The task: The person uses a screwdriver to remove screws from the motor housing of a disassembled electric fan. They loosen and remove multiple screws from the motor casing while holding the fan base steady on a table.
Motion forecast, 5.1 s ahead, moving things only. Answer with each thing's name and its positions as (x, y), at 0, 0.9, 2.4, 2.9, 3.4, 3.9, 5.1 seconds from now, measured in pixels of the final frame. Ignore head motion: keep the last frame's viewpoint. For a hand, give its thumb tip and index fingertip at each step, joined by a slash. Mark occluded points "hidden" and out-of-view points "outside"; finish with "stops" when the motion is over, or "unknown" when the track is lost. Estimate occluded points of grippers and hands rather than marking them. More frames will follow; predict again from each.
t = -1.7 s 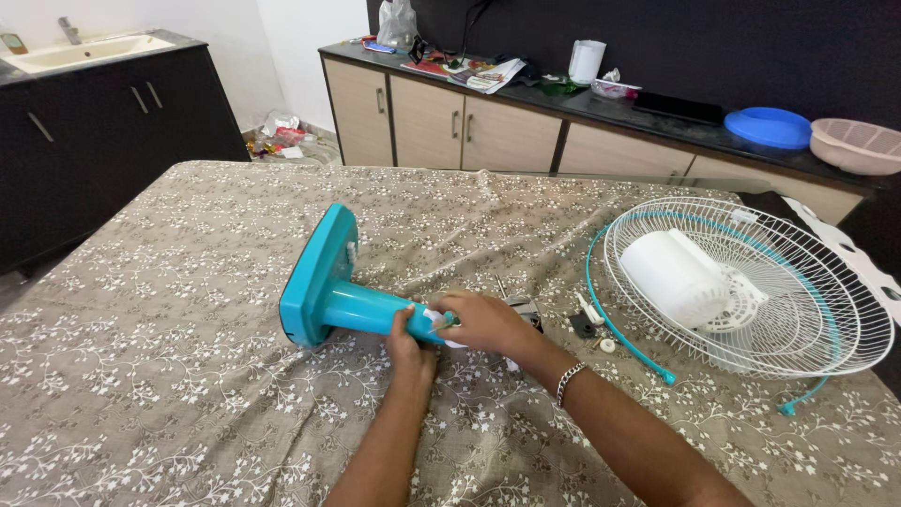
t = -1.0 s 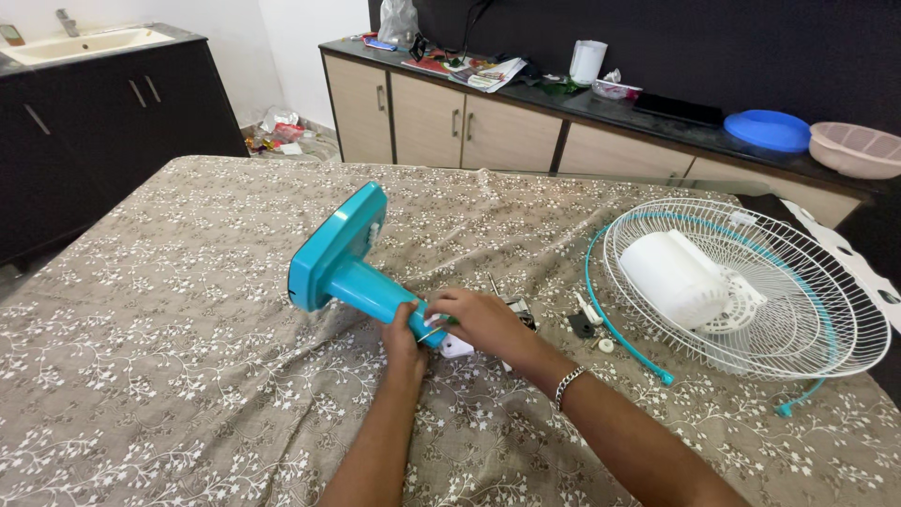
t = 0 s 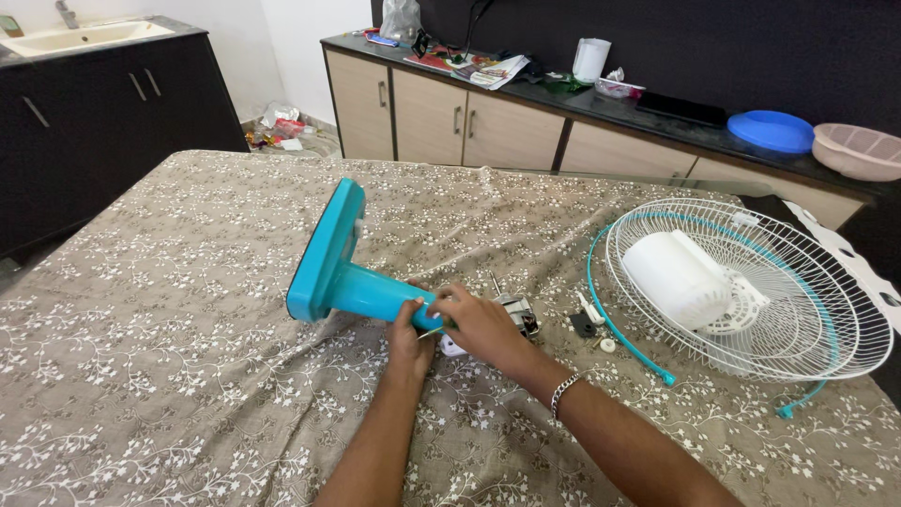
green-handled screwdriver: (442, 325) (450, 319) (439, 324) (443, 332) (435, 340) (438, 337) (464, 310)
left hand: (419, 302)/(414, 282) (424, 303)/(414, 284) (417, 306)/(412, 288) (424, 310)/(419, 293) (418, 307)/(405, 296) (422, 333)/(400, 344) (446, 322)/(439, 311)
right hand: (442, 331)/(432, 316) (436, 321)/(463, 295) (439, 334)/(435, 315) (444, 338)/(441, 327) (449, 340)/(430, 326) (453, 327)/(432, 322) (467, 310)/(459, 297)

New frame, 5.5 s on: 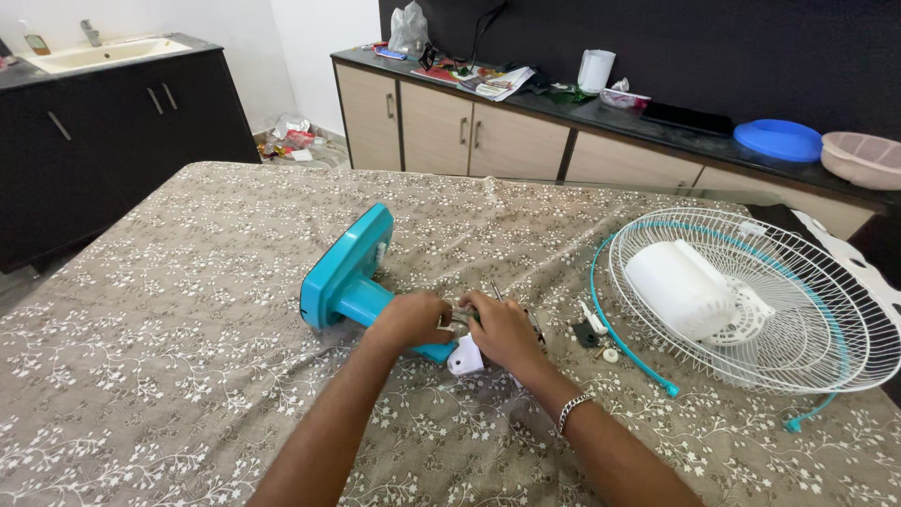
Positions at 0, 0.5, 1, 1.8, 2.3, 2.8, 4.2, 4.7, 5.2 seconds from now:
white plastic pivot pin: hidden (441, 331) (440, 316) (439, 292) (447, 302) (457, 302) (460, 316) stops
left hand: (448, 340)/(440, 327) (444, 353)/(447, 337) (444, 345)/(433, 333) (451, 305)/(432, 299) (455, 311)/(438, 302) (415, 301)/(393, 304) (435, 309)/(439, 294) stops
right hand: (470, 319)/(465, 304) (463, 315)/(462, 304) (464, 318)/(463, 308) (457, 314)/(456, 292) (454, 305)/(459, 295) (459, 304)/(455, 292) (465, 325)/(454, 310) (459, 334)/(454, 320) (458, 325)/(460, 303)

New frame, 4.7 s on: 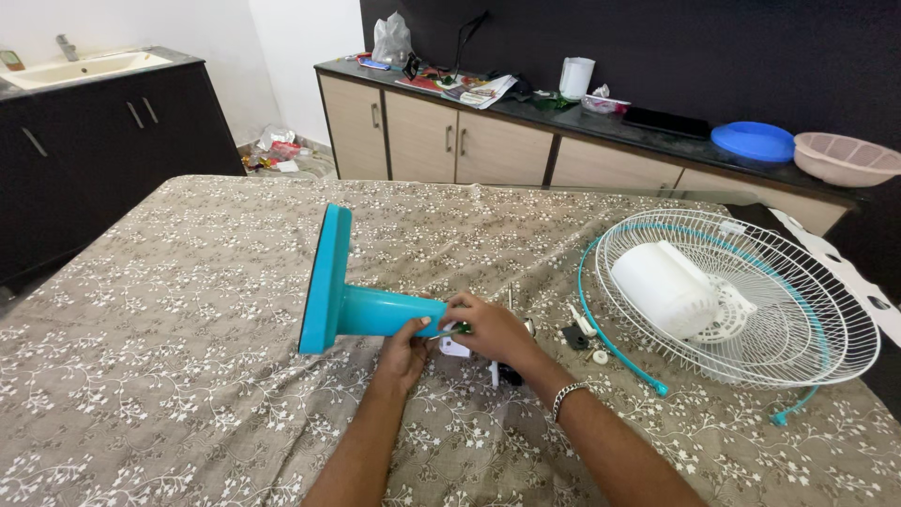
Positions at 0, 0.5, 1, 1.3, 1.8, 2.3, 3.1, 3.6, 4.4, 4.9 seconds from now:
green-handled screwdriver: (459, 328) (461, 324) (462, 324) (467, 324) (514, 295) (616, 350) (606, 363) (533, 361) (556, 356) (556, 348)
fan motor assembly: (510, 366) (510, 366) (510, 366) (510, 366) (510, 366) (510, 366) (510, 366) (533, 352) (537, 338) (540, 338)
white plastic pivot pin: (449, 317) (449, 320) (450, 316) (457, 318) (494, 288) (602, 355) (619, 370) (631, 379) stops
left hand: (426, 321)/(426, 301) (423, 320)/(422, 299) (424, 318)/(427, 298) (422, 317)/(427, 300) (415, 312)/(417, 308) (421, 308)/(410, 304) (471, 361)/(453, 349) (501, 385)/(518, 329) (510, 369)/(519, 320) (518, 382)/(518, 319)
right hand: (447, 341)/(442, 326) (446, 332)/(447, 309) (445, 337)/(459, 317) (452, 334)/(450, 316) (486, 297)/(485, 284) (600, 357)/(607, 357) (588, 356)/(592, 362) (503, 376)/(525, 349) (535, 351)/(538, 352) (546, 354)/(558, 319)

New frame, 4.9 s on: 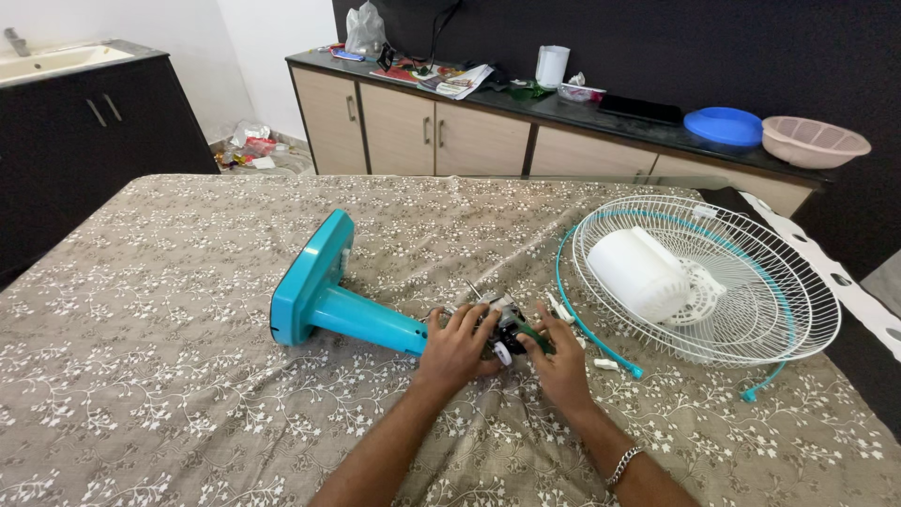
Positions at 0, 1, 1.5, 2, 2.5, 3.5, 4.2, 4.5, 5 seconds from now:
green-handled screwdriver: (534, 337) (527, 356) (514, 359) (512, 364) (508, 364) (504, 353) (506, 353) (510, 345) (515, 344)
left hand: (498, 372)/(495, 310) (485, 357)/(500, 306) (474, 351)/(489, 302) stops
right hand: (524, 344)/(535, 308) (510, 359)/(518, 347) (503, 364)/(509, 352) (502, 366)/(505, 354) (501, 367)/(500, 351) (494, 369)/(491, 361) (504, 368)/(493, 358) (498, 360)/(498, 346) (508, 354)/(516, 330)

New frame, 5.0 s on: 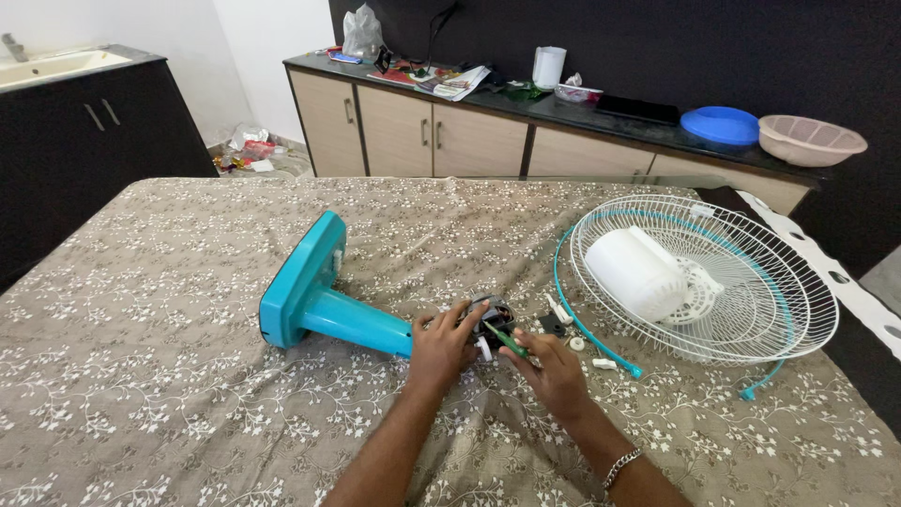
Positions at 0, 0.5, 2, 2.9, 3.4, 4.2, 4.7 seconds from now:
green-handled screwdriver: (512, 345) (516, 346) (509, 341) (491, 357) (489, 359) (496, 344) (489, 334)
right hand: (505, 355)/(514, 331) (516, 356)/(520, 343) (492, 341)/(500, 328) (478, 356)/(487, 346) (474, 361)/(485, 349) (481, 347)/(489, 335) (486, 343)/(483, 332)

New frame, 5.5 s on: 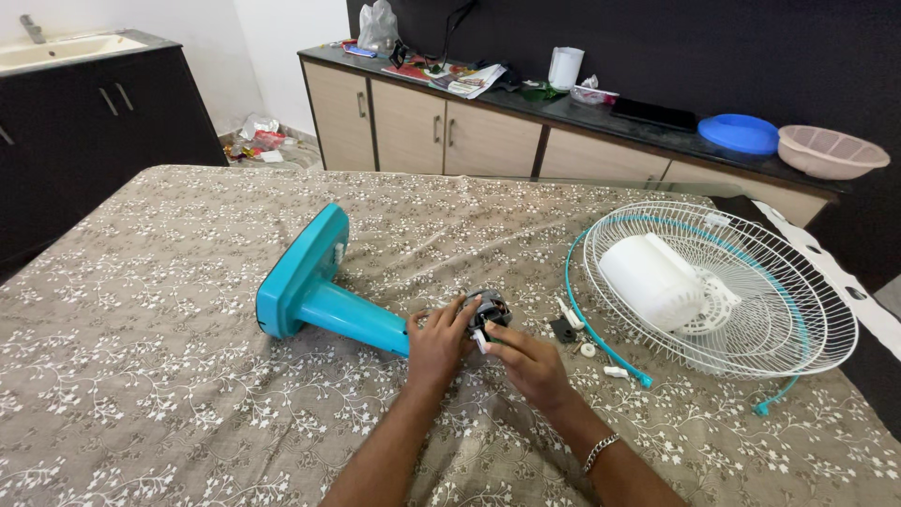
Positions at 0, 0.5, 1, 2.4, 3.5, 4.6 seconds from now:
green-handled screwdriver: (491, 337) (488, 333) (489, 333) (518, 351) (510, 362) (501, 341)
right hand: (502, 352)/(489, 344) (490, 353)/(485, 346) (488, 355)/(484, 343) (515, 355)/(522, 345) (515, 352)/(499, 363) (501, 346)/(498, 361)

